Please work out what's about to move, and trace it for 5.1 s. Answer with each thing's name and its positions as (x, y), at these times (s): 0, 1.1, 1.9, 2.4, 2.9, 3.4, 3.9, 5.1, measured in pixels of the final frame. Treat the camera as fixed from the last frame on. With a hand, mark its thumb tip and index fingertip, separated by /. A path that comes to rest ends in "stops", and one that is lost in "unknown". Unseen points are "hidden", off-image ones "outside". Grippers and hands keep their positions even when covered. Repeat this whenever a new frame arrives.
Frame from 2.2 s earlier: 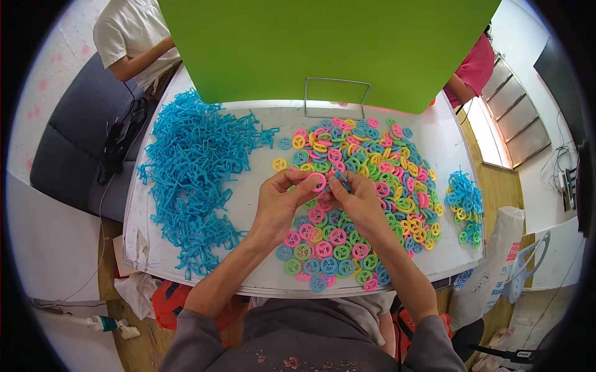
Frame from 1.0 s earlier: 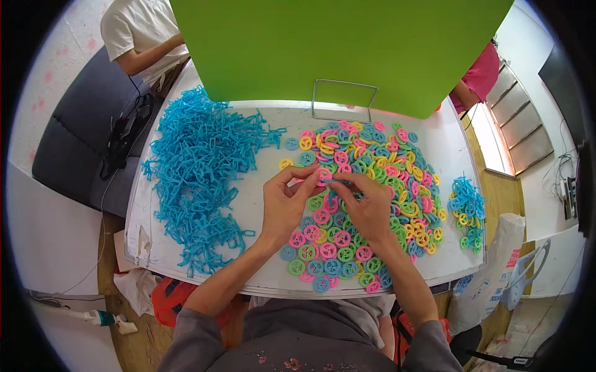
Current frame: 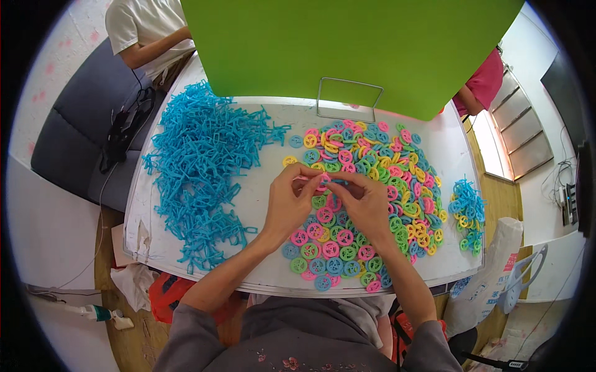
pink plastic wheel: (322, 181) (349, 175) (359, 185) (361, 185) (357, 190) (354, 191) (356, 191) (373, 196)
blue plastic toy bike frame: (334, 182) (355, 160) (349, 174) (348, 177) (342, 179) (340, 180) (342, 180) (352, 187)
pink plastic wheel: hidden (332, 203) (325, 177) (324, 177) (324, 181) (325, 183) (326, 181) (335, 191)
left hand: (319, 179)/(321, 174) (332, 199)/(331, 192) (320, 170)/(323, 164) (320, 173)/(322, 167) (318, 177)/(322, 175) (317, 181)/(317, 179) (315, 182)/(319, 180) (333, 191)/(332, 172)
right hand: (334, 186)/(334, 175) (359, 171)/(356, 162) (344, 181)/(342, 174) (344, 183)/(343, 179) (338, 185)/(334, 186) (338, 185)/(333, 186) (337, 184)/(335, 185) (366, 198)/(369, 188)

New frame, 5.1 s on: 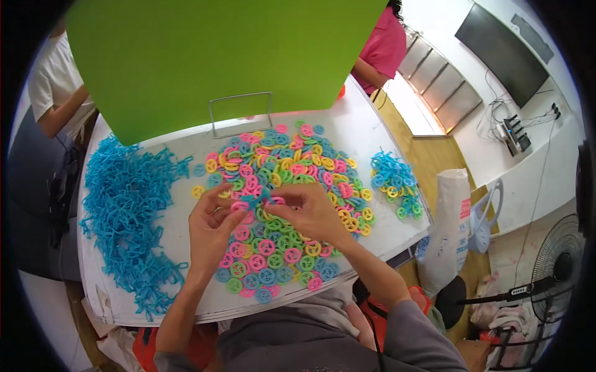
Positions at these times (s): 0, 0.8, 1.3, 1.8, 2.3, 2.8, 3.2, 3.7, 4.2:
pink plastic wheel: (276, 202) (372, 153) (372, 153) (372, 153) (372, 153) hidden hidden hidden hidden
blue plastic toy bike frame: (255, 199) (373, 147) stops
pink plastic wheel: (239, 208) (367, 153) stops
blue plastic toy bike frame: hidden hidden hidden (200, 195) (243, 184) (241, 193) (256, 179) (255, 182) (251, 186)
left hand: (239, 209)/(234, 191) (186, 200)/(184, 187) (171, 201)/(169, 196) (185, 184)/(189, 182) (236, 200)/(235, 198) (237, 208)/(237, 201) (227, 205)/(226, 194) (226, 201)/(222, 192) (224, 194)/(228, 187)
right hand: (274, 205)/(275, 194) (385, 139)/(390, 136) (284, 159)/(283, 155) (233, 209)/(221, 183) (247, 187)/(246, 170) (250, 191)/(241, 182) (256, 182)/(250, 176) (256, 188)/(252, 178) (249, 191)/(249, 183)

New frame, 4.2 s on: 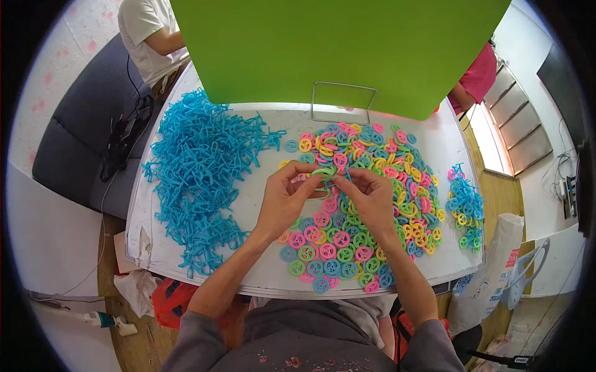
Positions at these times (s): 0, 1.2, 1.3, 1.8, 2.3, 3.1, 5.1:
blue plastic toy bike frame: (343, 175) (343, 196) (342, 195) (341, 181) (339, 176) (342, 187) (352, 167)
left hand: (317, 176)/(321, 170) (322, 185)/(326, 177) (324, 186)/(326, 176) (318, 178)/(323, 166) (313, 172)/(320, 163) (316, 179)/(325, 173) (302, 197)/(303, 184)
right hand: (340, 179)/(341, 172) (339, 180)/(332, 186) (340, 178)/(332, 184) (337, 186)/(339, 170) (337, 182)/(341, 165) (335, 187)/(340, 182) (350, 175)/(349, 163)

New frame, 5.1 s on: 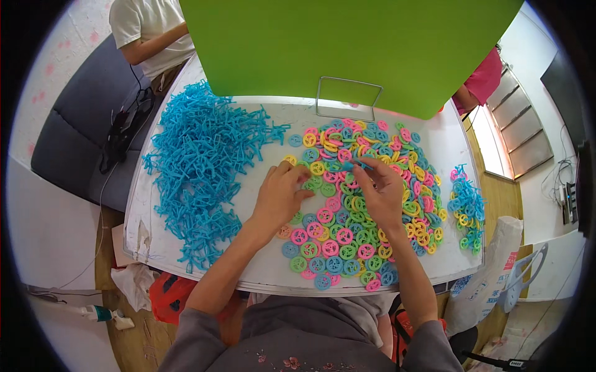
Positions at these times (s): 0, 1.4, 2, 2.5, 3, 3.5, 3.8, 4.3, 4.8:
blue plastic toy bike frame: (357, 164) (336, 186) (336, 183) (338, 184) (337, 185) (334, 182) (335, 182) (338, 179) (340, 185)
green plastic wheel: hidden (313, 180) (319, 180) (322, 180) (321, 183) (317, 181) (318, 182) (322, 179) (327, 187)
left hand: (305, 192)/(306, 179) (312, 174)/(308, 176) (315, 175)/(313, 176) (316, 177)/(313, 180) (313, 178)/(313, 179) (311, 177)/(311, 178) (311, 178)/(311, 180) (316, 179)/(316, 177) (312, 181)/(321, 178)
right hand: (355, 172)/(355, 159) (336, 191)/(335, 184) (336, 187)/(335, 180) (339, 182)/(334, 183) (336, 183)/(331, 183) (337, 186)/(338, 180) (336, 186)/(338, 181) (342, 182)/(342, 177) (346, 189)/(346, 182)

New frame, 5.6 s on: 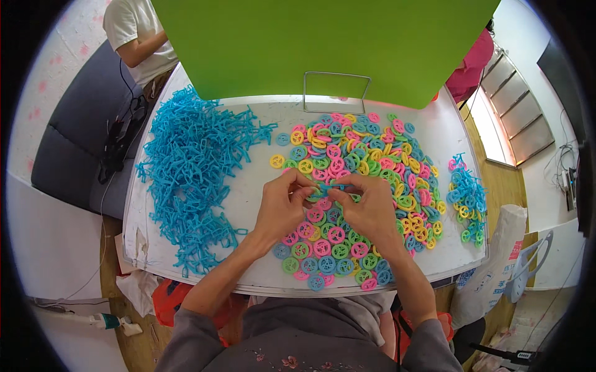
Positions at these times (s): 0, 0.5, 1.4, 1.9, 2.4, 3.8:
blue plastic toy bike frame: (329, 188) (325, 187) (326, 186) (325, 184) (323, 176) (460, 156)
green plastic wheel: (315, 193) (311, 189) (310, 188) (309, 187) (307, 177) (451, 155)
left hand: (305, 187)/(309, 188) (304, 183)/(308, 182) (306, 182)/(308, 183) (306, 183)/(304, 182) (304, 174)/(304, 171) (248, 154)/(245, 142)
right hand: (335, 193)/(337, 185) (330, 195)/(332, 187) (327, 186)/(324, 183) (329, 184)/(327, 183) (329, 182)/(331, 170) (468, 153)/(472, 152)

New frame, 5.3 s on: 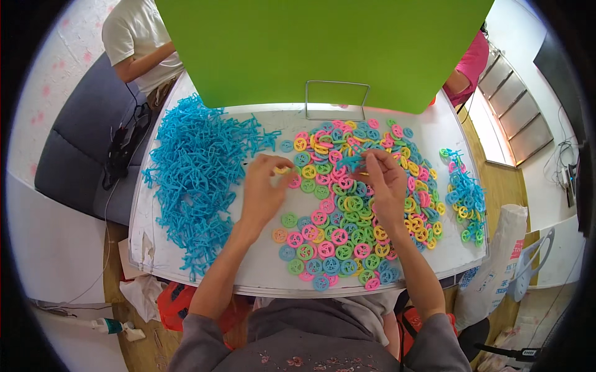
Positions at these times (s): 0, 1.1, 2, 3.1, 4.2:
blue plastic toy bike frame: (349, 162) (343, 175) (346, 179) (340, 194) (341, 187)
left hand: (293, 175)/(289, 167) (315, 176)/(321, 167) (316, 182)/(318, 175) (320, 187)/(321, 177) (320, 184)/(325, 173)
right hand: (365, 162)/(364, 154) (341, 182)/(338, 166) (339, 183)/(337, 169) (340, 181)/(334, 175) (338, 188)/(338, 181)

